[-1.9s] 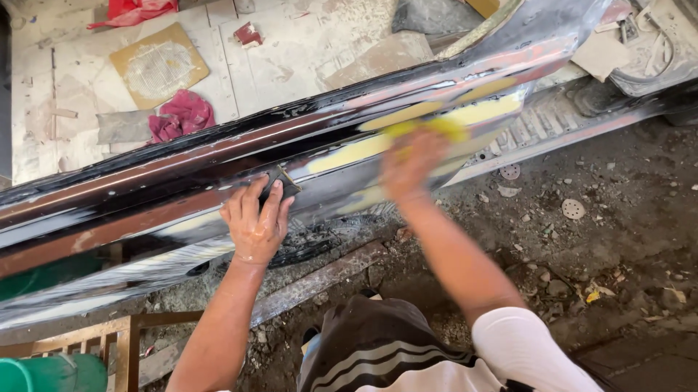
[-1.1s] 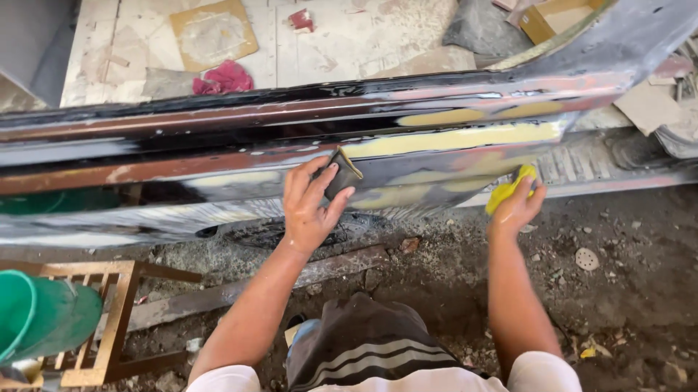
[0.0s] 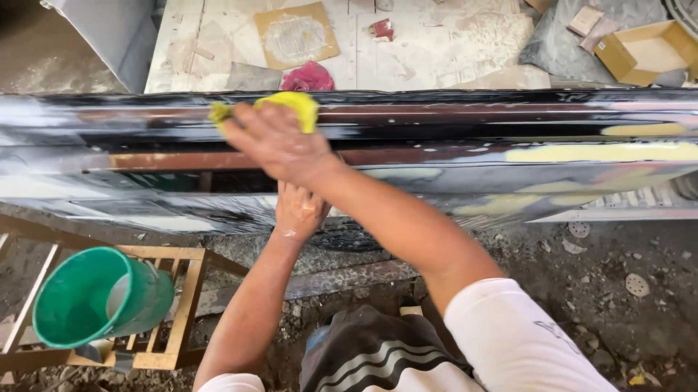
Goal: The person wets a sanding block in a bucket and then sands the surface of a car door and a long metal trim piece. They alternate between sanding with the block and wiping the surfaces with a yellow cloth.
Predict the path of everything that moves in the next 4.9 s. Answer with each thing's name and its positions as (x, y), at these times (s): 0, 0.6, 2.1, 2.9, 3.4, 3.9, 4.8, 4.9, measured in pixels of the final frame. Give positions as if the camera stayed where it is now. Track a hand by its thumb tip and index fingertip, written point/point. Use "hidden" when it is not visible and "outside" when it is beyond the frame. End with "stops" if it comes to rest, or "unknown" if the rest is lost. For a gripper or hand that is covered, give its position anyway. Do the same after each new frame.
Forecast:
yellow cloth: (278, 110) (486, 121) (432, 112) (433, 140) (220, 189) (520, 167) (536, 164) (539, 164)
dark gray sanding block: (346, 156) (230, 125) (270, 124) (361, 160) (187, 164) (340, 180) (355, 198) (283, 194)
left hand: (330, 192)/(325, 178) (235, 150)/(224, 123) (255, 149)/(265, 130) (343, 178)/(361, 161) (193, 182)/(182, 164) (318, 189)/(327, 182) (320, 206)/(322, 199) (252, 203)/(253, 202)
right hand: (254, 139)/(229, 116) (451, 134)/(467, 120) (402, 119)/(419, 105) (399, 156)/(410, 147) (242, 206)/(209, 198) (490, 178)/(512, 160) (524, 169)/(558, 164) (523, 171)/(558, 164)

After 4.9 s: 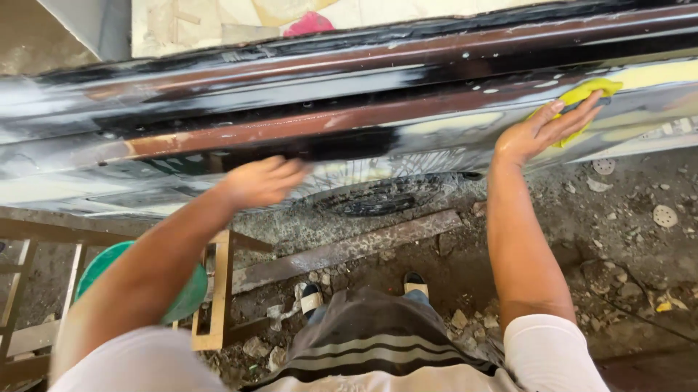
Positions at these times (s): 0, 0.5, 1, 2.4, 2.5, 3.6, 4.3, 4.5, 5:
yellow cloth: (581, 96) (579, 98) (581, 97) (565, 112) (565, 114) (284, 217) (316, 195) (317, 210) (305, 211)
dark gray sanding block: (302, 170) (383, 165) (445, 144) (438, 137) (355, 149) (261, 185) (291, 180) (295, 178) (320, 176)
left hand: (273, 184)/(273, 182) (349, 179)/(352, 171) (418, 157)/(427, 145) (406, 155)/(422, 140) (340, 165)/(353, 151) (263, 203)/(242, 186) (287, 195)/(284, 188) (291, 195)/(282, 181) (326, 226)/(271, 193)
right hand: (564, 106)/(601, 93) (561, 105)/(597, 94) (564, 106)/(596, 94) (547, 116)/(581, 107) (545, 117)/(581, 109) (271, 192)/(266, 196) (301, 183)/(308, 178) (307, 182)/(310, 181) (334, 181)/(316, 161)

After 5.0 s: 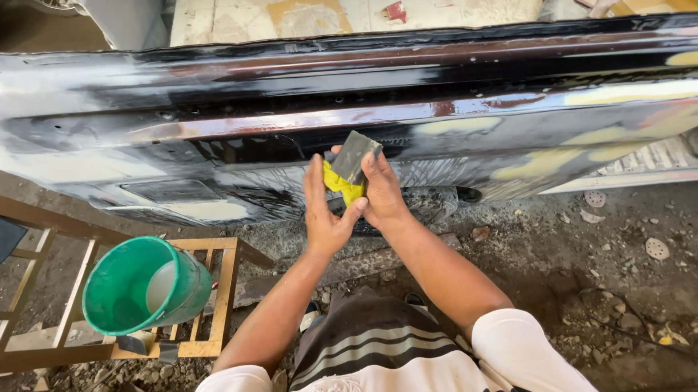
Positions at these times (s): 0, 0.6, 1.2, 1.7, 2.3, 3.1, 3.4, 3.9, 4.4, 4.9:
yellow cloth: (341, 184) (353, 195) (348, 120) (590, 85) (262, 127) (383, 114) (404, 119) (387, 121) (381, 118) (359, 120)
dark gray sanding block: (356, 156) (383, 173) (518, 141) (581, 173) (535, 110) (582, 113) (420, 146) (491, 143) (539, 133) (421, 144)
left hand: (360, 198)/(317, 161) (351, 198)/(348, 181) (370, 133)/(370, 113) (592, 108)/(616, 84) (276, 141)/(265, 119) (396, 126)/(384, 104) (418, 130)/(404, 109) (403, 127)/(384, 110) (398, 129)/(379, 111) (376, 129)/(357, 112)
right hand: (369, 158)/(352, 144) (386, 171)/(380, 166) (511, 149)/(520, 152) (572, 179)/(582, 177) (511, 122)/(535, 111) (559, 131)/(576, 113) (436, 155)/(433, 153) (497, 145)/(500, 142) (537, 139)/(539, 134) (446, 149)/(429, 150)

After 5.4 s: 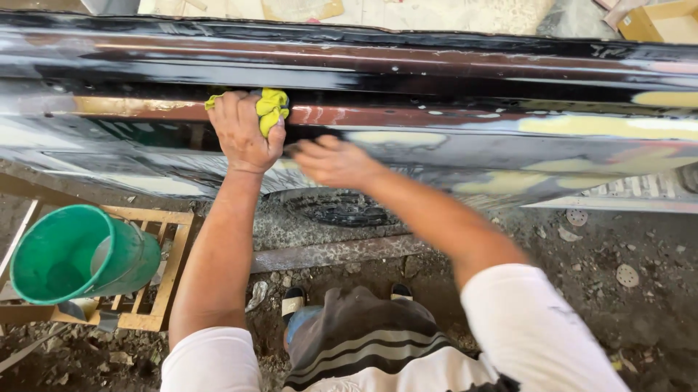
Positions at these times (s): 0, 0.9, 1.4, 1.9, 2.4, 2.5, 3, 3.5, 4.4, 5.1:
yellow cloth: (263, 108) (260, 109) (283, 104) (320, 113) (318, 115) (317, 115) (316, 116) (384, 115) (381, 122) (385, 123)
dark gray sanding block: (292, 150) (356, 142) (367, 140) (497, 144) (431, 145) (496, 149) (370, 143) (418, 148) (395, 149) (399, 152)
left hand: (284, 120)/(259, 97) (282, 117)/(257, 96) (300, 110)/(275, 94) (338, 124)/(316, 102) (336, 129)/(317, 106) (334, 126)/(314, 104) (332, 132)/(311, 108) (398, 127)/(380, 107) (395, 133)/(376, 113) (400, 130)/(379, 111)
right hand: (313, 165)/(302, 159) (389, 146)/(370, 149) (408, 153)/(383, 151) (504, 157)/(501, 149) (457, 163)/(431, 154) (504, 155)/(498, 154) (388, 158)/(377, 153) (449, 161)/(429, 157) (420, 165)/(412, 160) (418, 166)/(413, 160)

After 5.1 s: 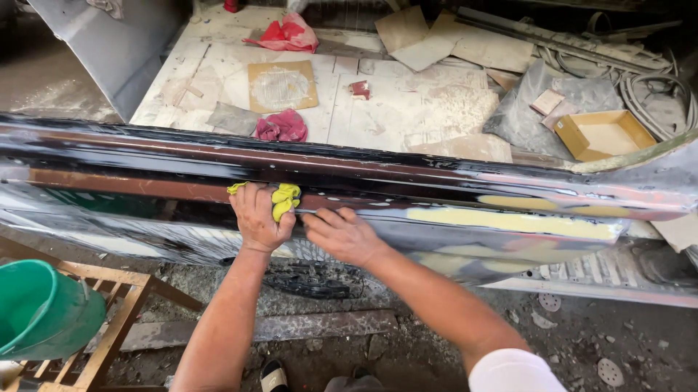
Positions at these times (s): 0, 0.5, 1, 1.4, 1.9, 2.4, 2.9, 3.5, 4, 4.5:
yellow cloth: (278, 198) (275, 195) (272, 197) (276, 199) (442, 224) (244, 203) (290, 205) (295, 207) (291, 207) (248, 204)
dark gray sanding block: (304, 223) (420, 232) (471, 235) (315, 223) (508, 242) (515, 239) (456, 227) (368, 218) (420, 230) (464, 243)
left hand: (292, 205)/(275, 188) (292, 203)/(274, 186) (290, 204)/(270, 187) (291, 205)/(272, 188) (447, 239)/(456, 223) (259, 206)/(247, 193) (310, 212)/(293, 196) (315, 216)/(296, 198) (312, 215)/(292, 198) (269, 209)/(249, 195)
right hand: (324, 237)/(315, 231) (454, 248)/(418, 234) (480, 246)/(469, 236) (333, 239)/(326, 236) (505, 251)/(511, 245) (504, 245)/(516, 240) (447, 237)/(453, 226) (379, 231)/(367, 223) (429, 235)/(420, 233) (463, 252)/(464, 250)

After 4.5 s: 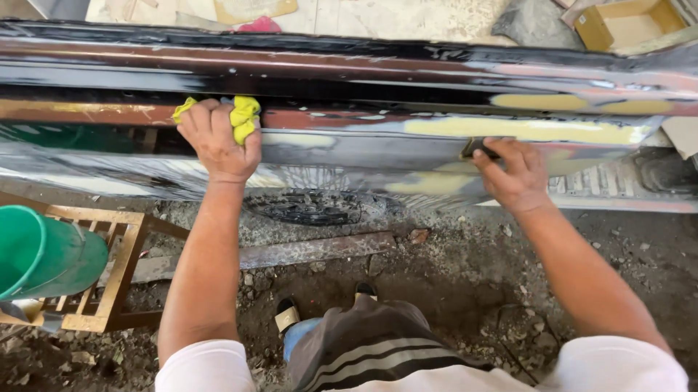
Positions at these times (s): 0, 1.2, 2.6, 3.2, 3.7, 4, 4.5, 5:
yellow cloth: (234, 115) (224, 113) (225, 111) (403, 200) (425, 226) (441, 224) (456, 190) (445, 173)
dark gray sanding block: (478, 148) (302, 149) (339, 142) (412, 185) (440, 199) (461, 200) (478, 164) (468, 148)
left hand: (259, 122)/(234, 104) (250, 121)/(221, 103) (248, 115)/(223, 105) (413, 208)/(394, 179) (404, 190)/(431, 161) (473, 177)/(515, 166) (420, 161)/(462, 155) (340, 160)/(374, 146)
right hand: (476, 157)/(477, 156) (322, 163)/(314, 161) (355, 153)/(346, 148) (416, 190)/(419, 187) (449, 203)/(437, 207) (467, 201)/(449, 203) (487, 171)/(467, 166) (480, 153)/(459, 148)

